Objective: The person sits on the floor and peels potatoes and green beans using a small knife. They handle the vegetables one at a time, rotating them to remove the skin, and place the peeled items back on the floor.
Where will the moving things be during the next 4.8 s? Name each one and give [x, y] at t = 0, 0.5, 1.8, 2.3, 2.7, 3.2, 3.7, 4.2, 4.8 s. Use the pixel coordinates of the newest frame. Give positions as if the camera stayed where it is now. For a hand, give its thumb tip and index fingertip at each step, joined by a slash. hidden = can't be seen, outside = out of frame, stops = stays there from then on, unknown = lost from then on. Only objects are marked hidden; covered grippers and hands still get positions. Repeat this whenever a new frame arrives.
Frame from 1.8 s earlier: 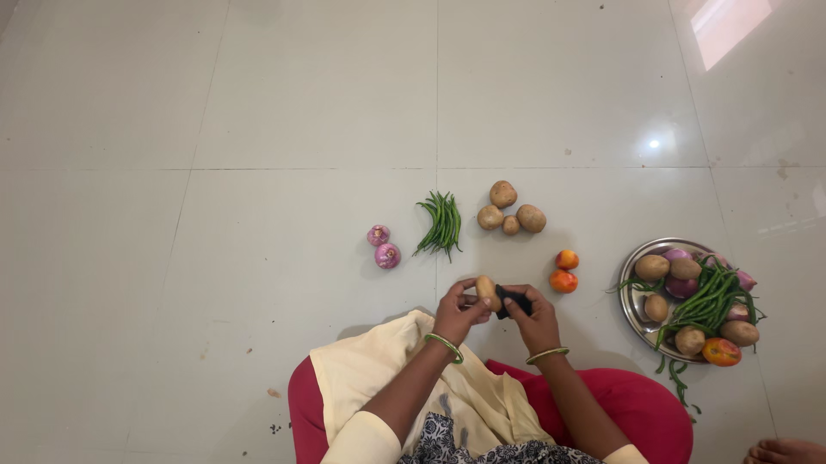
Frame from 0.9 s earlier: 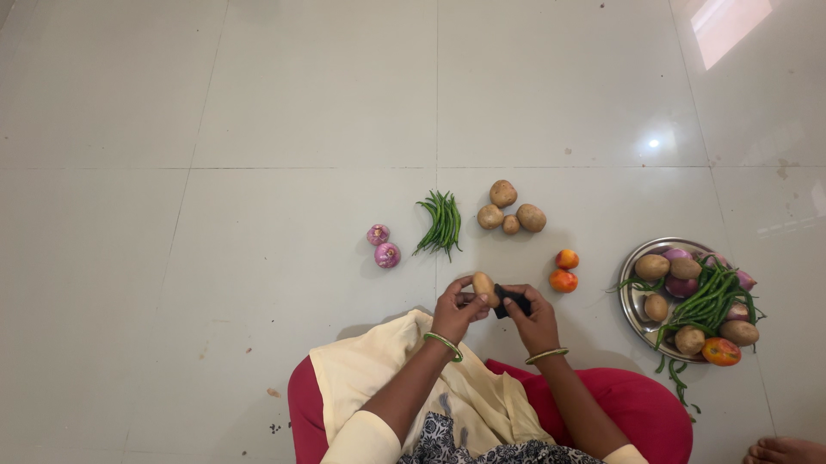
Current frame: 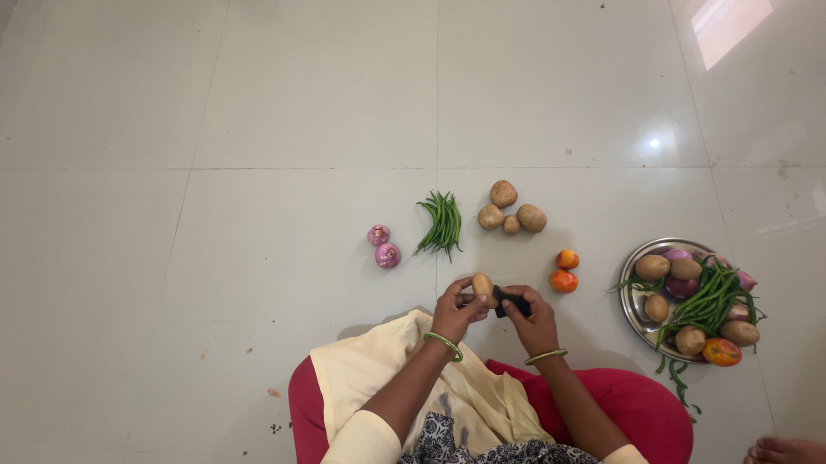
light brown oval potato: [484, 290] [497, 302] [482, 290] [500, 306] [483, 291] [496, 305] [481, 292] [492, 297] [495, 305]
left hand: [483, 297]/[478, 280] [494, 308]/[491, 291] [483, 297]/[476, 279] [497, 313]/[495, 294] [484, 298]/[476, 279] [494, 312]/[490, 293] [484, 303]/[475, 282] [490, 304]/[484, 284] [494, 313]/[489, 293]

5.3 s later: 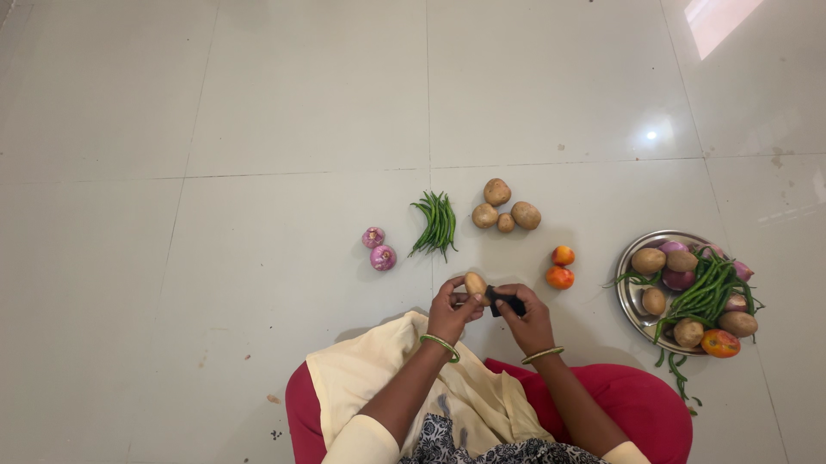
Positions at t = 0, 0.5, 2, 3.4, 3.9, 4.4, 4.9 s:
light brown oval potato: [476, 287] [495, 302] [490, 296] [483, 299] [493, 300] [483, 294] [494, 297]
left hand: [479, 296]/[469, 278] [494, 313]/[488, 289] [490, 305]/[485, 284] [486, 311]/[483, 289] [493, 312]/[490, 289] [486, 306]/[479, 282] [493, 310]/[489, 286]
right hand: [498, 302]/[498, 291] [508, 293]/[503, 287] [509, 292]/[507, 297] [495, 303]/[497, 291] [511, 288]/[502, 295] [496, 299]/[501, 291] [510, 288]/[500, 294]

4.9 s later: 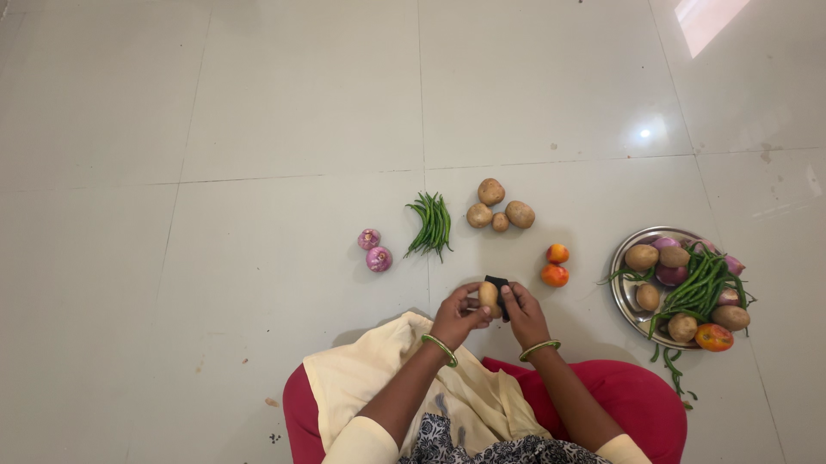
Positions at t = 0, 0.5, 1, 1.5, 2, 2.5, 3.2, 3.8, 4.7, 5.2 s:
left hand: [488, 308]/[484, 285] [483, 304]/[475, 284] [486, 306]/[481, 285] [483, 307]/[479, 283] [480, 302]/[477, 280] [485, 306]/[479, 286] [475, 293]/[466, 276] [490, 316]/[489, 293] [487, 307]/[481, 286] [480, 297]/[470, 283]
right hand: [505, 286]/[496, 293] [494, 297]/[498, 291] [503, 289]/[496, 298] [496, 294]/[495, 289] [501, 292]/[490, 289] [500, 294]/[494, 291] [490, 301]/[485, 292] [503, 292]/[492, 290] [499, 294]/[493, 288] [493, 296]/[485, 289]

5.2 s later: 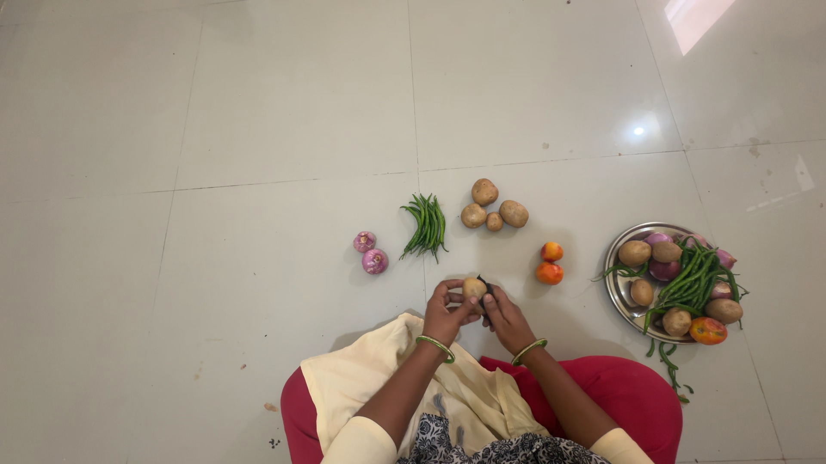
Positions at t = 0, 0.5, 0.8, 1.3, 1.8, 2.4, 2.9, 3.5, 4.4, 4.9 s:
light brown oval potato: [474, 290] [482, 298] [486, 301] [479, 288] [488, 298] [479, 288] [488, 297] [481, 294] [477, 291] [485, 296]
left hand: [474, 298]/[465, 283] [483, 311]/[478, 289] [484, 312]/[480, 287] [478, 301]/[471, 280] [484, 308]/[480, 284] [479, 300]/[469, 276] [484, 307]/[478, 282] [481, 301]/[477, 282] [477, 299]/[474, 278] [482, 304]/[480, 282]
right hand: [488, 296]/[480, 289] [495, 292]/[484, 289] [499, 290]/[486, 287] [489, 295]/[481, 287] [506, 285]/[488, 295] [489, 296]/[483, 291] [506, 285]/[496, 288] [495, 293]/[495, 289] [492, 293]/[496, 289] [500, 286]/[495, 285]

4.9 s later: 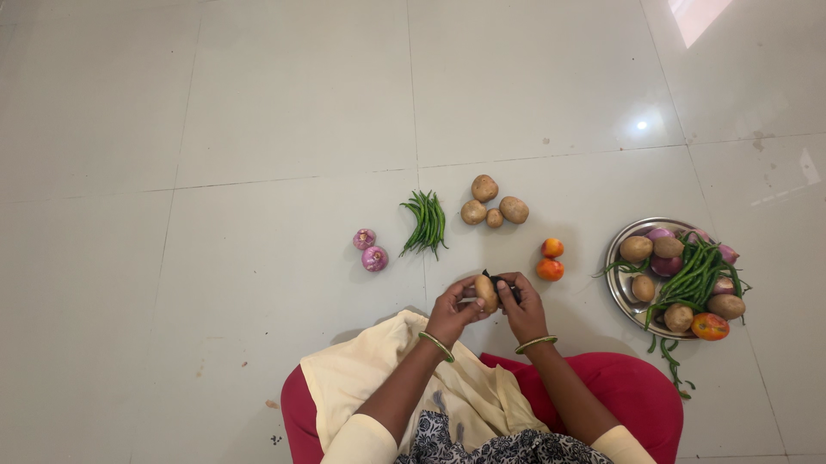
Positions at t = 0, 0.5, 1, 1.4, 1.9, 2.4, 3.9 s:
right hand: [500, 282]/[496, 282] [489, 292]/[493, 283] [498, 283]/[494, 284] [485, 292]/[488, 288] [500, 285]/[501, 287] [489, 292]/[493, 287] [488, 290]/[490, 286]

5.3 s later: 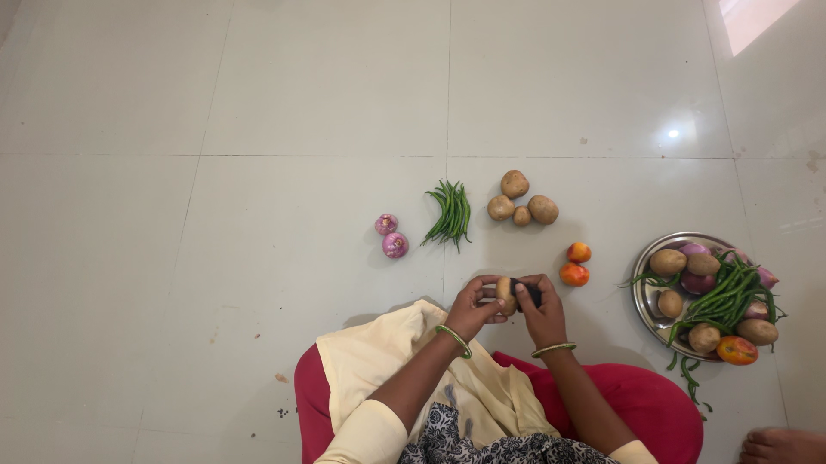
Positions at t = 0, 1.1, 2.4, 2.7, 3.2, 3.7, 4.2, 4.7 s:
light brown oval potato: [506, 295] [507, 298] [499, 289] [510, 299] [492, 279] [507, 296] [495, 283] [513, 299]
left hand: [503, 301]/[501, 280] [501, 304]/[503, 282] [496, 300]/[496, 276] [505, 307]/[505, 284] [492, 287]/[483, 268] [505, 302]/[502, 280] [497, 292]/[491, 272] [509, 305]/[508, 282]

